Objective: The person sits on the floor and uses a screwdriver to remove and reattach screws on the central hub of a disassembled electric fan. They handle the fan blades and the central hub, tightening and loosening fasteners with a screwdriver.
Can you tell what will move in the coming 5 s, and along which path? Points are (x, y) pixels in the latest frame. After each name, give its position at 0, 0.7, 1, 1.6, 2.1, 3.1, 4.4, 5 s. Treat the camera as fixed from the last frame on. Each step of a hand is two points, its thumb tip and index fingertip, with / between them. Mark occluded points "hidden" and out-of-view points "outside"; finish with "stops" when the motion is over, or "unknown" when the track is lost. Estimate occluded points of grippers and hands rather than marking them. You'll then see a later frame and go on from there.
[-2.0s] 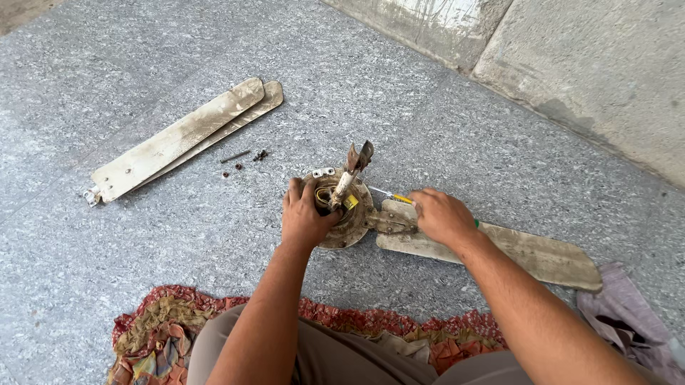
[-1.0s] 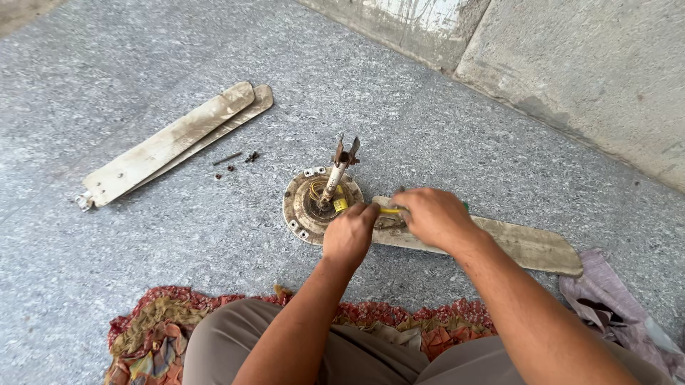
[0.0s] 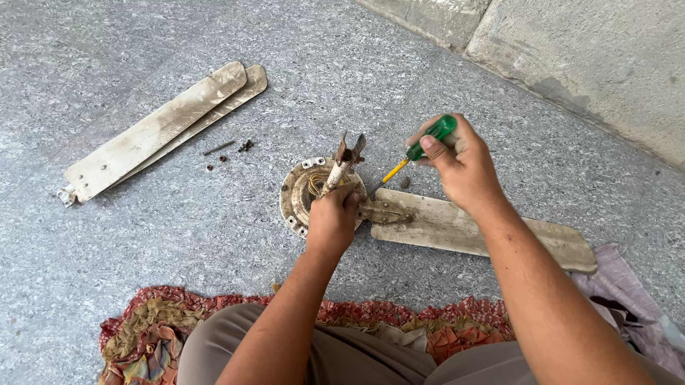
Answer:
green and yellow screwdriver: (410, 157) (398, 166) (397, 167) (404, 164) (385, 168) (386, 168) (387, 161) (384, 161)
left hand: (355, 196)/(354, 188) (353, 195)/(352, 189) (354, 196)/(352, 191) (352, 196)/(351, 190) (384, 192)/(381, 172) (397, 177)/(397, 159) (398, 170)/(399, 161) (385, 177)/(390, 170)
right hand: (426, 137)/(422, 133) (405, 152)/(409, 146) (406, 152)/(409, 148) (417, 146)/(422, 144) (381, 164)/(395, 161) (387, 168)/(379, 146) (386, 166)/(374, 142) (389, 166)/(379, 143)

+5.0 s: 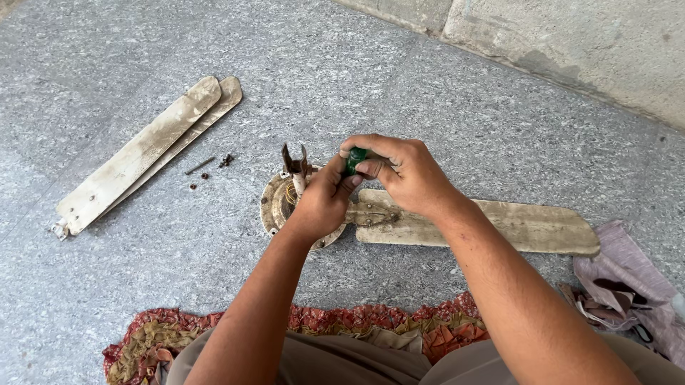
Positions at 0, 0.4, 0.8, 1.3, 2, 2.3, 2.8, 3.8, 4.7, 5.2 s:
green and yellow screwdriver: (353, 164) (355, 164) (356, 164) (357, 164) (367, 164) (367, 165) (359, 169) (359, 161) (370, 165) (371, 167)
ceiling fan hub with rod and one blade: (304, 206) (304, 206) (304, 206) (304, 206) (304, 206) (304, 206) (304, 212) (317, 213) stops
left hand: (359, 178)/(364, 171) (361, 177)/(366, 171) (361, 177)/(365, 170) (365, 177)/(368, 173) (366, 181)/(364, 190) (369, 181)/(367, 189) (361, 184)/(362, 182) (333, 191)/(288, 172) (334, 193)/(299, 175) (333, 193)/(298, 176)
right hand: (357, 168)/(343, 147) (358, 168)/(344, 147) (361, 166)/(345, 146) (360, 167)/(345, 148) (347, 162)/(349, 158) (349, 161)/(351, 162) (340, 168)/(345, 169) (349, 131)/(358, 156) (402, 108)/(391, 139) (404, 112)/(393, 141)

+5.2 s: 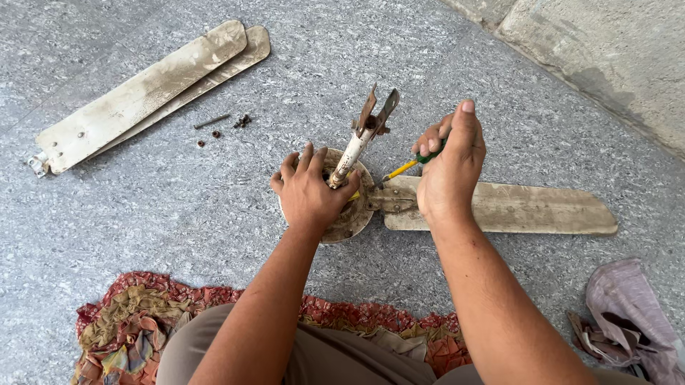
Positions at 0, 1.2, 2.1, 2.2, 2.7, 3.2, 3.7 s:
right hand: (472, 108)/(448, 137) (443, 110)/(432, 143) (455, 107)/(442, 142) (468, 108)/(450, 139) (449, 121)/(443, 154) (460, 118)/(446, 153) (461, 122)/(454, 154)

